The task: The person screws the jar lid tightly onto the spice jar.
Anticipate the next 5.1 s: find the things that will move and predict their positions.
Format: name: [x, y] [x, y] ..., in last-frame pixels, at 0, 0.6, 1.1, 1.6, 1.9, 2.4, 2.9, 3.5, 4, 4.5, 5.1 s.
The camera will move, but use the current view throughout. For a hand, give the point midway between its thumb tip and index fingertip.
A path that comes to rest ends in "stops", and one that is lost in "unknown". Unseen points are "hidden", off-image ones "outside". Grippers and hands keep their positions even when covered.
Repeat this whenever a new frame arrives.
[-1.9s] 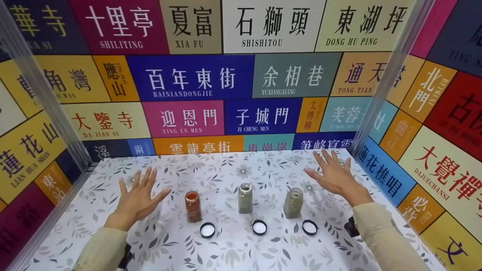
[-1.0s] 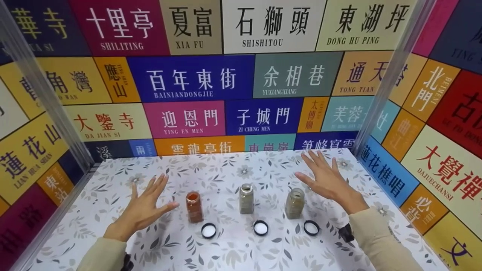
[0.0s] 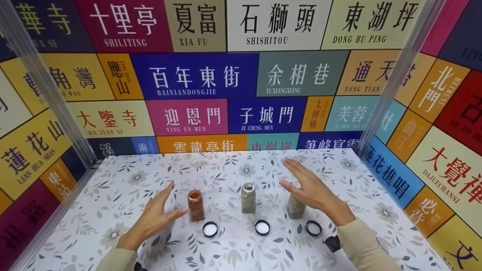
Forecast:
black jar lid with white liner: [210, 229] [210, 229] [210, 229] [210, 229] [210, 229] [210, 229] [210, 229] [211, 229] [211, 229] [210, 224] [210, 208]
left hand: [185, 190] [195, 194] [198, 196] [199, 197] stops
right hand: [287, 167] [266, 177] [250, 185] [237, 193] [230, 201] [219, 213] [216, 223] [216, 226] [216, 227] [215, 223] [215, 206]

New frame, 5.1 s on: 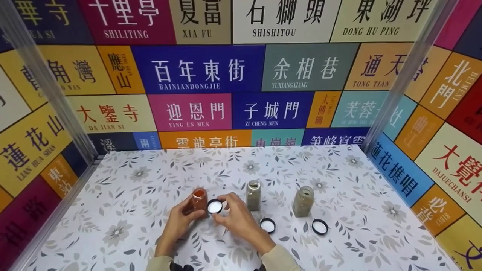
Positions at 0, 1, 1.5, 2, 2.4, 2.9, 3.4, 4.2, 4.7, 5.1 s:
black jar lid with white liner: [215, 206] [210, 193] [205, 194] [201, 193] stops
right hand: [220, 204] [213, 189] [206, 189] stops

